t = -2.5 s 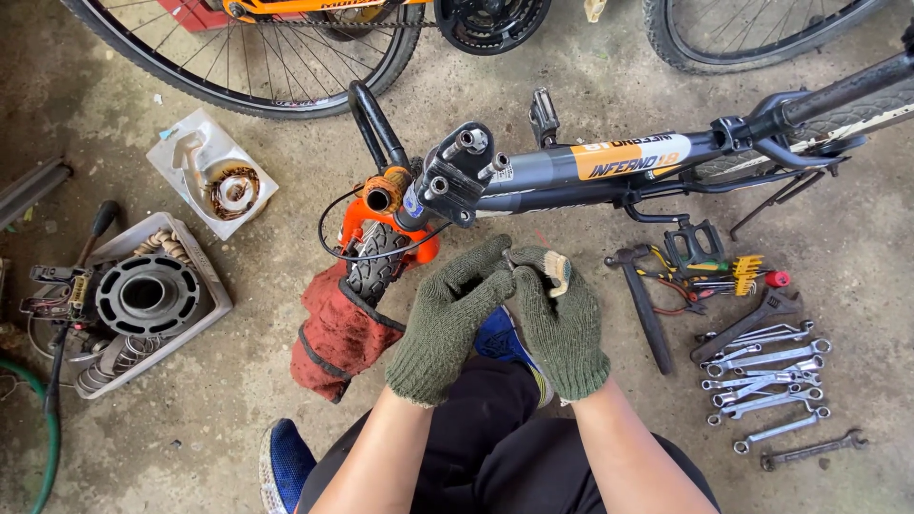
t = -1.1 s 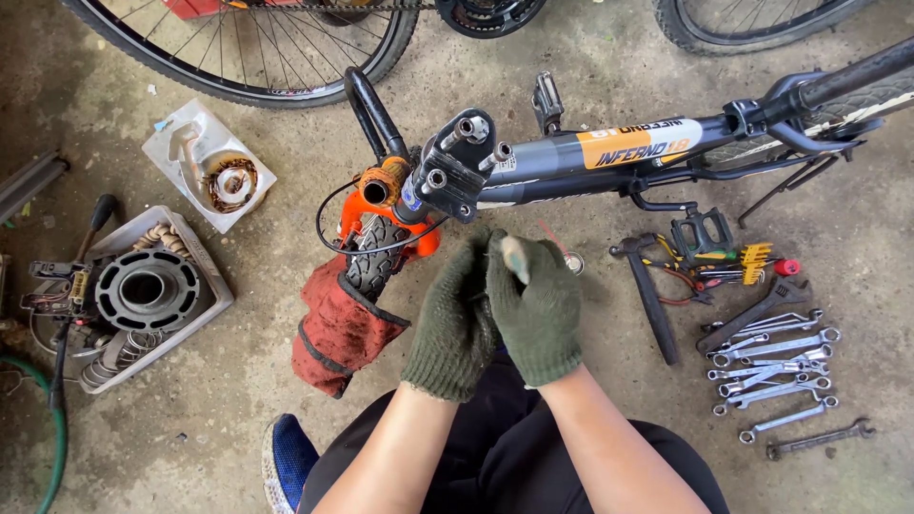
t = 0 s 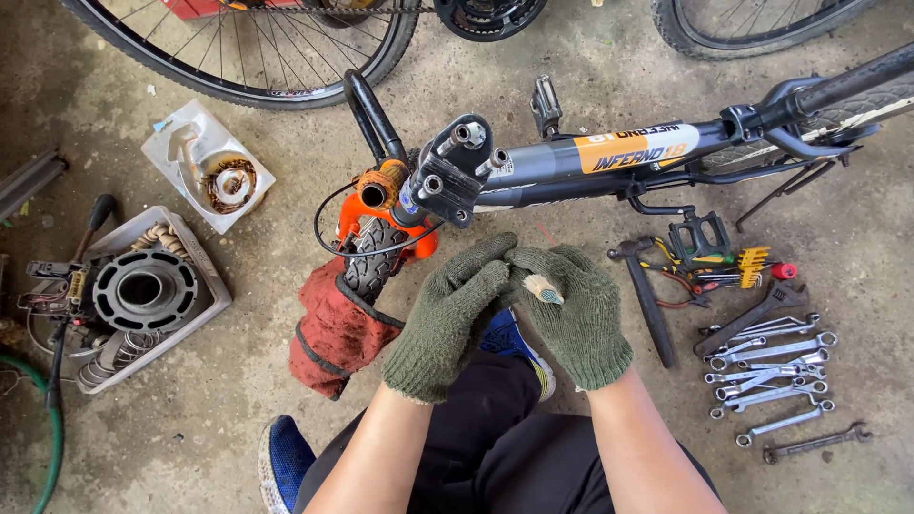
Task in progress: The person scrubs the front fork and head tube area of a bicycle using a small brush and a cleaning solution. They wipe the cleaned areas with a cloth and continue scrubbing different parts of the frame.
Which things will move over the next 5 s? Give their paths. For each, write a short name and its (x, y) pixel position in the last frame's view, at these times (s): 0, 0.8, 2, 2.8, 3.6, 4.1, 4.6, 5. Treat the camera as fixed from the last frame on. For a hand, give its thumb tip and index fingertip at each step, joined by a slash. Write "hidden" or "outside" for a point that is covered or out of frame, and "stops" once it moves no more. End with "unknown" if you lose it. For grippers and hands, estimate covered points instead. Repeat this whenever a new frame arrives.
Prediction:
small toothbrush: (546, 291) (557, 240) (523, 251) (510, 255) (495, 261) (492, 262) (502, 253) (500, 255)
small metal bearing ring: hidden (505, 266) (493, 256) (490, 259) (479, 245) hidden hidden hidden
left hand: (499, 275)/(511, 244) (493, 275)/(490, 231) (492, 273)/(474, 226) (479, 271)/(467, 227) (486, 275)/(464, 223) (487, 280)/(470, 228) (492, 279)/(467, 233) (482, 266)/(469, 234)
right hand: (518, 291)/(519, 256) (530, 284)/(543, 255) (520, 276)/(521, 253) (515, 281)/(507, 264) (496, 297)/(502, 273) (497, 298)/(501, 272) (504, 286)/(496, 273) (504, 295)/(502, 268)

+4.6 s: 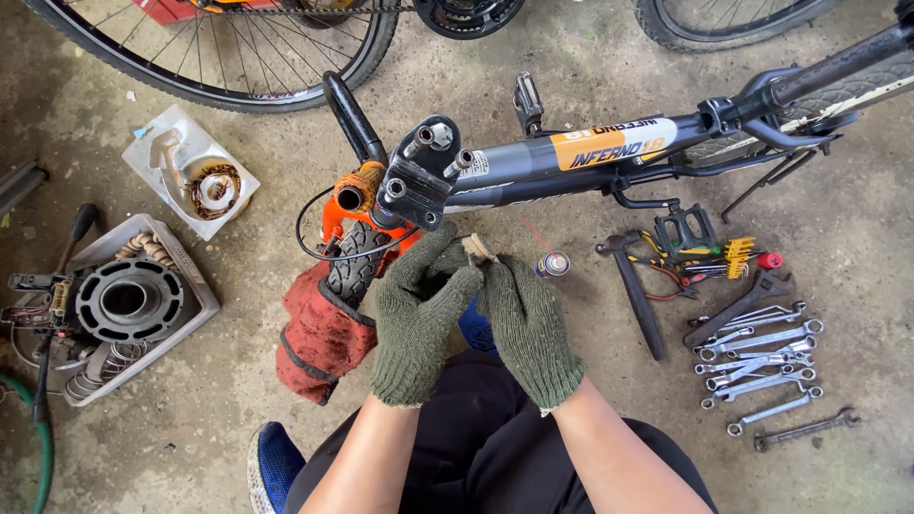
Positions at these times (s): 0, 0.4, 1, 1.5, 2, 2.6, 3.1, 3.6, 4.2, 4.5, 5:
small toothbrush: (484, 253) (482, 255) (483, 259) (483, 260) (470, 263) (473, 268) (486, 254) (479, 260) (484, 255) (483, 258) (488, 274)
left hand: (474, 279)/(449, 234) (464, 267)/(451, 235) (467, 285)/(451, 238) (475, 280)/(438, 223) (457, 267)/(447, 226) (455, 270)/(442, 222) (465, 283)/(451, 237) (468, 275)/(451, 230) (470, 279)/(454, 234) (470, 281)/(457, 238) (464, 271)/(464, 250)

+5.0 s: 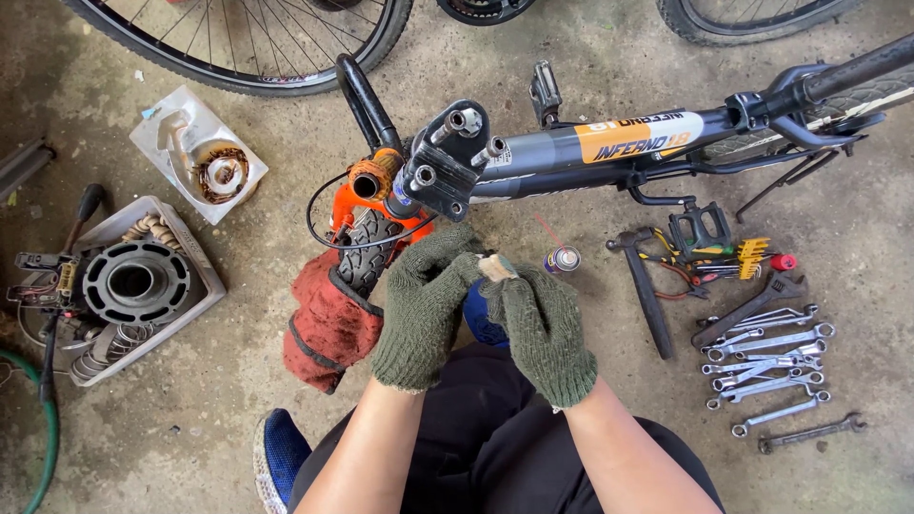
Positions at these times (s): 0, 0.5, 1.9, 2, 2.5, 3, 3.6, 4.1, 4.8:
small toothbrush: (501, 270) (504, 237) (530, 235) (527, 238) (552, 232) (552, 238) (492, 249) (500, 247) (493, 253)
small metal bearing ring: (483, 254) (483, 247) (492, 251) (492, 252) (510, 253) (508, 250) (471, 235) (468, 242) hidden
left hand: (476, 267)/(476, 244) (479, 266)/(469, 234) (491, 272)/(480, 235) (495, 277)/(488, 240) (507, 279)/(508, 254) (497, 266)/(497, 240) (471, 245)/(477, 238) (439, 238)/(458, 231) (470, 252)/(488, 239)
right hand: (510, 286)/(497, 280) (513, 263)/(507, 255) (525, 261)/(524, 231) (518, 262)/(514, 250) (526, 255)/(517, 246) (534, 263)/(527, 246) (503, 279)/(501, 258) (509, 274)/(509, 249) (503, 282)/(505, 259)

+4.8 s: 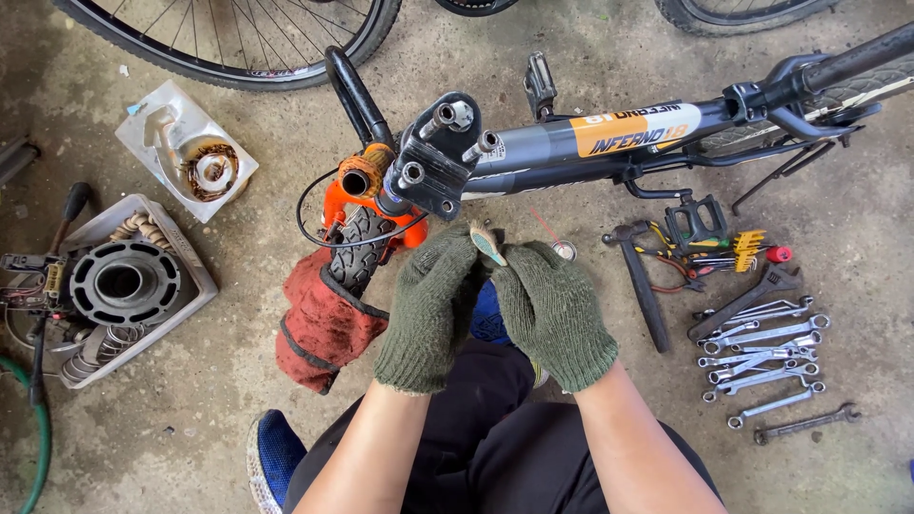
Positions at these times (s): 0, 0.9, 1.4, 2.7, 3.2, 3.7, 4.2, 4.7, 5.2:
small toothbrush: (490, 248) (489, 247) (493, 245) (515, 234) (521, 224) (514, 237) (504, 233) (496, 235) (502, 226)
right hand: (500, 278)/(502, 254) (497, 270)/(498, 256) (502, 263)/(504, 247) (524, 246)/(515, 232) (518, 252)/(526, 222) (510, 257)/(520, 236) (504, 258)/(506, 243) (507, 259)/(505, 241) (508, 249)/(509, 234)

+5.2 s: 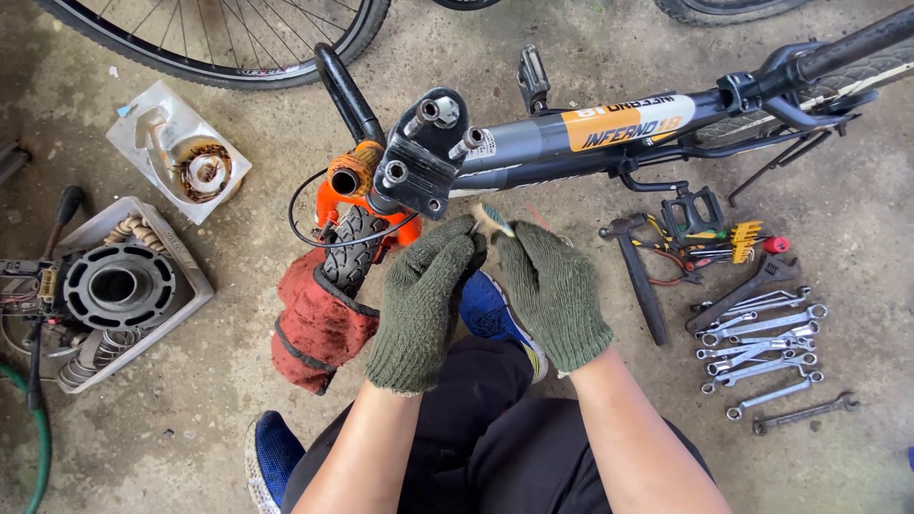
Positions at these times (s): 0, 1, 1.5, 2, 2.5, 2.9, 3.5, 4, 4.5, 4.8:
small toothbrush: (498, 223) (498, 221) (524, 220) (544, 225) (540, 225) (542, 226) (493, 246) (500, 235) (489, 246) (490, 246)
small metal bearing ring: (476, 228) (484, 236) (501, 233) (514, 252) (516, 261) (508, 254) (476, 249) (489, 248) stops
left hand: (462, 248)/(474, 227) (482, 259)/(483, 234) (488, 263)/(493, 237) (517, 285)/(511, 236) (525, 295)/(519, 249) (512, 284)/(511, 241) (479, 264)/(482, 228) (492, 269)/(491, 240) (487, 269)/(484, 228) (487, 264)/(482, 226)
right hand: (505, 246)/(506, 231) (502, 249)/(506, 230) (505, 247)/(506, 239) (533, 249)/(513, 247) (534, 253)/(513, 253) (548, 243)/(520, 260) (499, 277)/(495, 257) (502, 272)/(494, 253) (498, 278)/(494, 257) (497, 276)/(493, 264)

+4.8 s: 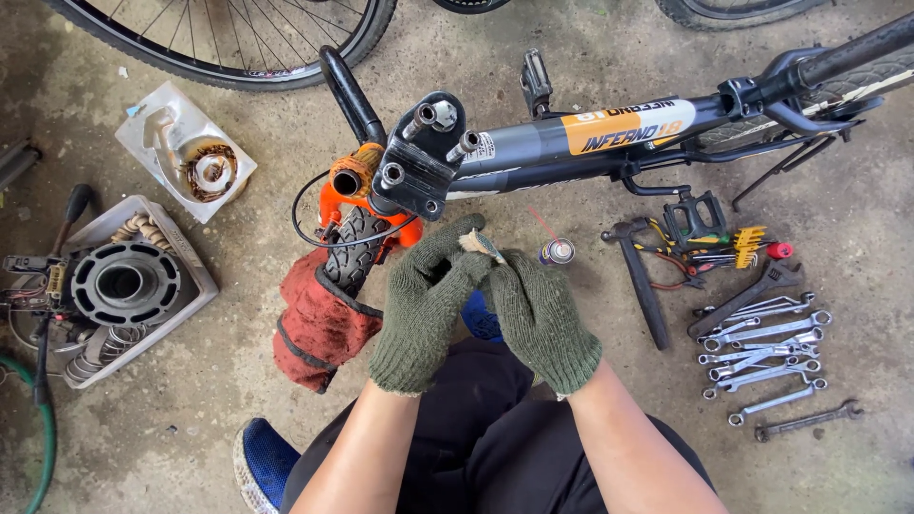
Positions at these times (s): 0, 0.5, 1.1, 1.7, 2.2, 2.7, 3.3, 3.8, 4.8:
small toothbrush: (487, 247) (488, 237) (481, 247) (482, 252) (488, 238) (478, 251) (487, 235) (483, 245) (521, 267)
small metal bearing ring: (483, 248) (481, 247) (466, 234) (462, 233) (473, 248) (462, 235) (472, 243) hidden hidden
left hand: (483, 265)/(479, 227) (484, 272)/(488, 253) (475, 266)/(474, 232) (471, 265)/(471, 225) (476, 270)/(476, 231) (471, 267)/(470, 226) (476, 262)/(475, 236) (476, 268)/(476, 232) (508, 270)/(508, 251)
right hand: (494, 278)/(489, 265) (498, 267)/(489, 254) (491, 279)/(486, 260) (490, 274)/(486, 269) (494, 269)/(488, 257) (486, 277)/(482, 267) (491, 267)/(484, 260) (491, 277)/(482, 260) (533, 301)/(511, 298)

